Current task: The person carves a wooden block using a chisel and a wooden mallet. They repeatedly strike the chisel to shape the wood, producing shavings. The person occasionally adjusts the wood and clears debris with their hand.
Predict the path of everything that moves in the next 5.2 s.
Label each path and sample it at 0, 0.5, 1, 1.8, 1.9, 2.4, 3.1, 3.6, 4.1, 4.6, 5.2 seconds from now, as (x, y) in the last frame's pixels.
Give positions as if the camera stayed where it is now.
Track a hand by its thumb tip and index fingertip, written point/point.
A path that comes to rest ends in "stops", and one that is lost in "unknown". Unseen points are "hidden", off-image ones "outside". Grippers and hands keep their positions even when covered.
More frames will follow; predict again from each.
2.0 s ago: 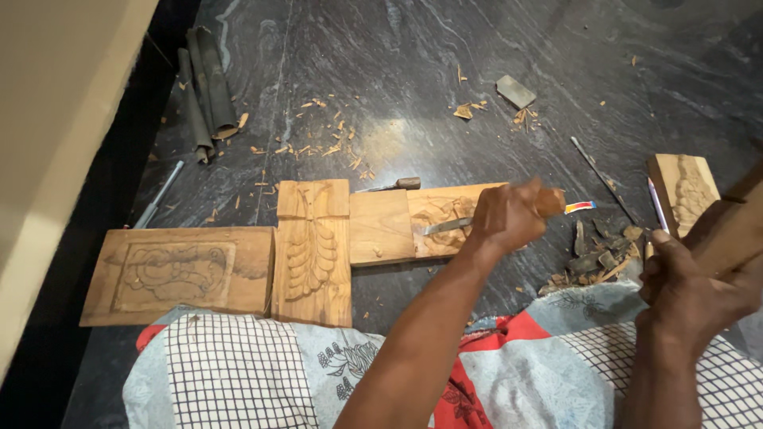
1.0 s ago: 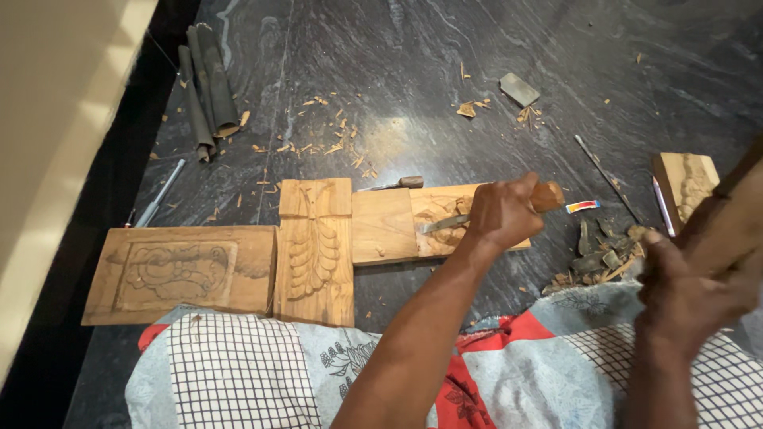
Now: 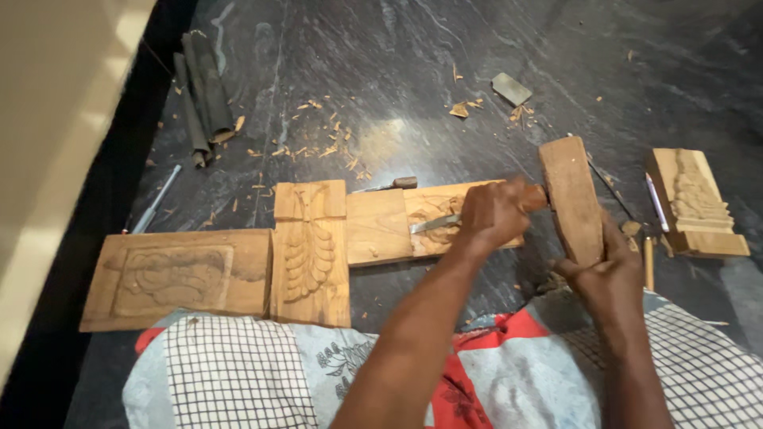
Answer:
wood-handled flat chisel: (479, 212) (490, 201) (482, 208) (479, 209) (478, 209) (496, 204) (481, 205) (473, 208) (497, 211) (480, 204) (483, 205)
wooden mallet: (573, 205) (637, 197) (705, 200) (649, 196) (667, 201) (683, 201) (662, 192) (567, 204) (653, 196) (613, 193) (598, 193)
left hand: (520, 204)/(520, 195) (537, 195)/(537, 185) (522, 194)/(522, 184) (518, 200)/(519, 187) (520, 200)/(520, 187) (542, 196)/(544, 183) (522, 196)/(523, 181) (515, 197)/(517, 187) (549, 204)/(551, 197) (516, 191)/(519, 180) (529, 204)/(532, 193)
right hand: (561, 259)/(597, 210) (576, 237)/(619, 207) (629, 234)/(676, 219) (581, 240)/(634, 209) (584, 242)/(627, 221) (610, 235)/(656, 218) (572, 238)/(619, 210) (551, 249)/(590, 208) (586, 236)/(633, 208) (568, 240)/(619, 199) (556, 240)/(612, 200)

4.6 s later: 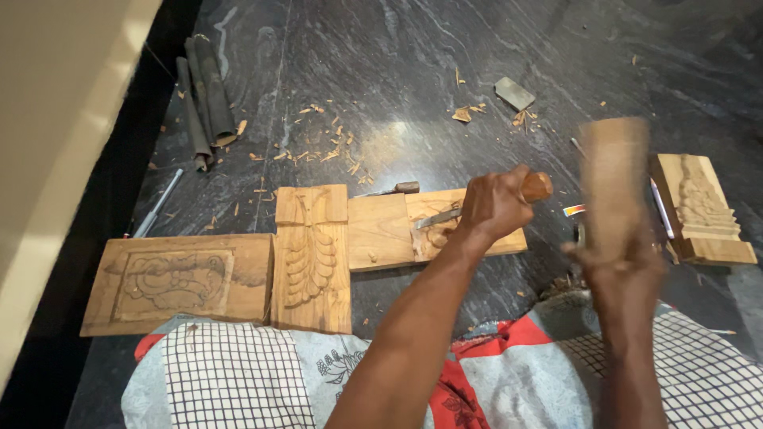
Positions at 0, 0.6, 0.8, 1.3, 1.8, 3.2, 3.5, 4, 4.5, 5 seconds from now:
wood-handled flat chisel: (480, 206) (483, 208) (487, 219) (481, 214) (478, 214) (486, 224) (487, 221) (483, 220) (480, 217) (431, 187)
wooden mallet: (616, 197) (602, 197) (636, 198) (666, 196) (590, 207) (697, 204) (721, 211) (716, 210) (594, 217) (611, 206)
left hand: (517, 194)/(521, 182) (530, 207)/(533, 196) (533, 224)/(538, 201) (521, 211)/(525, 197) (537, 204)/(531, 193) (531, 214)/(530, 202) (530, 215)/(534, 196) (527, 210)/(525, 197) (520, 212)/(519, 190) (472, 158)/(459, 153)
right hand: (570, 245)/(623, 203) (558, 245)/(616, 204) (577, 241)/(628, 204) (584, 239)/(643, 206) (555, 256)/(608, 211) (621, 245)/(690, 215) (637, 240)/(702, 226) (629, 246)/(683, 236) (557, 265)/(609, 224) (567, 261)/(641, 219)

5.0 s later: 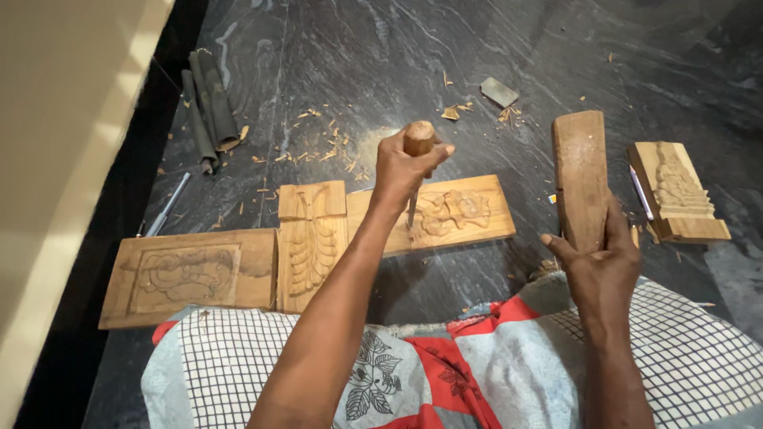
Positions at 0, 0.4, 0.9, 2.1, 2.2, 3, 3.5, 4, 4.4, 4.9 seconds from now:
wood-handled flat chisel: (415, 179) (413, 181) (424, 194) (407, 185) (406, 187) (415, 193) (414, 176) (415, 194) (400, 184) (413, 194)
wooden mallet: (581, 185) (574, 185) (571, 183) (621, 151) (629, 144) (595, 114) (573, 148) (626, 122) (518, 153) (563, 133)
left hand: (450, 149)/(438, 146) (445, 150)/(439, 148) (456, 176)/(454, 167) (431, 158)/(429, 148) (430, 161)/(428, 152) (443, 172)/(442, 164) (430, 149)/(426, 140) (440, 169)/(438, 162) (413, 156)/(408, 150) (438, 168)/(435, 159)
right hand: (544, 238)/(609, 196) (541, 239)/(597, 190) (539, 238)/(599, 187) (565, 216)/(649, 167) (568, 213)/(654, 165) (525, 197)/(603, 134) (538, 217)/(620, 154) (549, 199)/(659, 137) (505, 221)/(566, 151) (528, 214)/(619, 144)

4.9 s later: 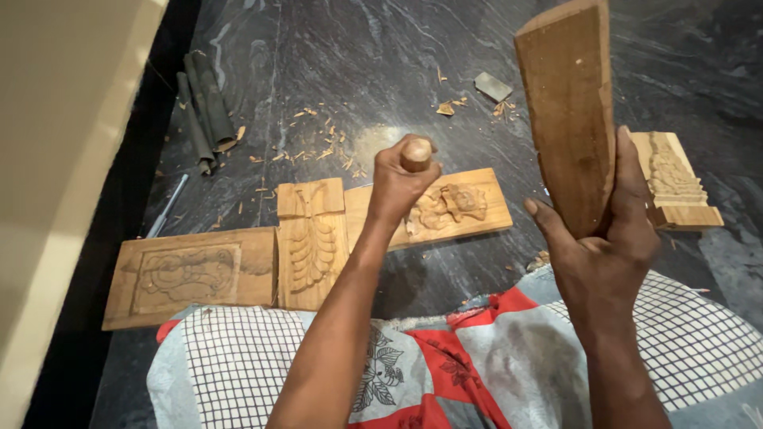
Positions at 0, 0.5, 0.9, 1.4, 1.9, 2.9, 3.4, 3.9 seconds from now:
wood-handled flat chisel: (411, 188) (381, 171) (402, 171) (409, 182) (353, 209) (279, 232) (250, 228) (474, 293)
wooden mallet: (571, 122) (532, 147) (556, 140) (471, 146) (530, 225) (522, 228) stops
left hand: (437, 162)/(434, 153) (407, 134)/(398, 126) (425, 142)/(420, 133) (427, 151)/(426, 137) (366, 175)/(355, 162) (235, 203)/(244, 203) (194, 207)/(205, 209) (488, 321)/(487, 258)
right hand: (529, 207)/(621, 136) (512, 217)/(581, 148) (527, 216)/(610, 144) (481, 213)/(523, 148) (511, 239)/(523, 233) (403, 275)/(412, 250) (370, 328)/(378, 318) (480, 275)/(463, 257)

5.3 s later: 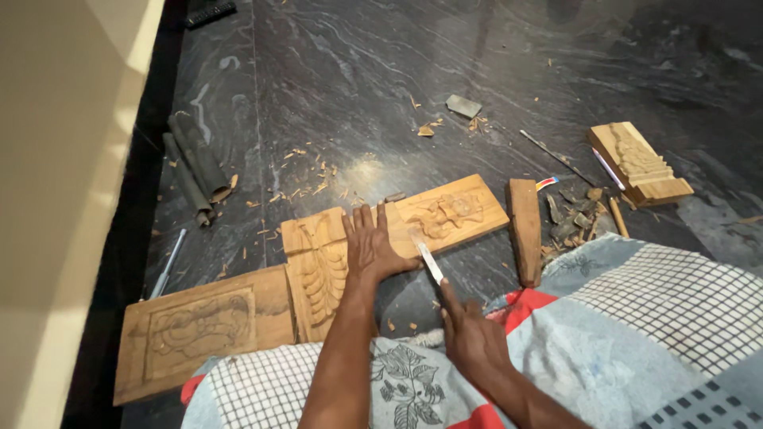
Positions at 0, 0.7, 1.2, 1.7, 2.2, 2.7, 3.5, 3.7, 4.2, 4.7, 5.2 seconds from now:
wood-handled flat chisel: (446, 288) (452, 272) (451, 270) (451, 268) (451, 272) (447, 266) (479, 244) (453, 265) (474, 265) (537, 300) (496, 266)
wooden block with partly carved figure: (429, 224) (426, 213) (426, 212) (423, 210) (424, 212) (418, 212) (421, 257) (393, 274) (388, 280) stops
left hand: (419, 266)/(377, 200) (428, 253)/(372, 204) (428, 251)/(372, 203) (423, 251)/(371, 200) (424, 248)/(371, 200) (425, 245)/(372, 202) (476, 351)/(432, 333) (431, 356)/(417, 350) (433, 355)/(433, 332) (587, 320)/(579, 248) (559, 261)/(540, 212)
right hand: (444, 314)/(445, 281) (453, 301)/(450, 268) (452, 298)/(449, 265) (454, 298)/(450, 266) (452, 298)/(449, 265) (452, 288)/(453, 259) (457, 273)/(473, 264) (434, 292)/(449, 281) (455, 288)/(466, 279) (601, 239)/(583, 253) (537, 237)/(529, 226)

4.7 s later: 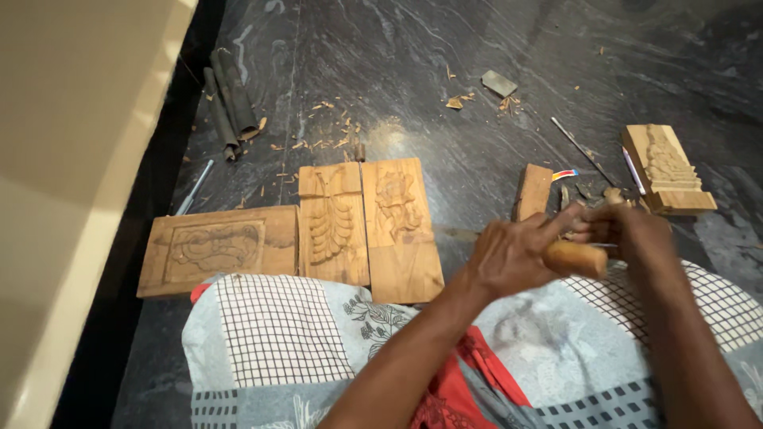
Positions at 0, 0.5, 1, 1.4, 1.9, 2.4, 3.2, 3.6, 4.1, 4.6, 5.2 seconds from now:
wood-handled flat chisel: (525, 248) (497, 219) (493, 207) (492, 208) (486, 209) (495, 207) (492, 207) (489, 206) stops
wooden mallet: (532, 203) (537, 191) (656, 192) (618, 201) (581, 205) (646, 188) (594, 196) (606, 192) (617, 192) (606, 195) (629, 192)
left hand: (566, 272)/(573, 205) (557, 223)/(549, 174) (542, 189)/(536, 190) (538, 189)/(535, 188) (530, 197)/(535, 190) (541, 203)/(550, 187) (531, 201)/(539, 189) (533, 196)/(535, 189) (528, 200)/(532, 188) (526, 198)/(529, 190) (533, 189)/(540, 179)
right hand: (605, 209)/(585, 222) (546, 204)/(542, 194) (618, 220)/(622, 217) (586, 232)/(603, 206) (567, 236)/(588, 203) (599, 210)/(625, 191) (575, 228)/(607, 188) (570, 229)/(588, 197) (573, 229)/(593, 203) (565, 232)/(576, 208) (593, 209)/(612, 195)

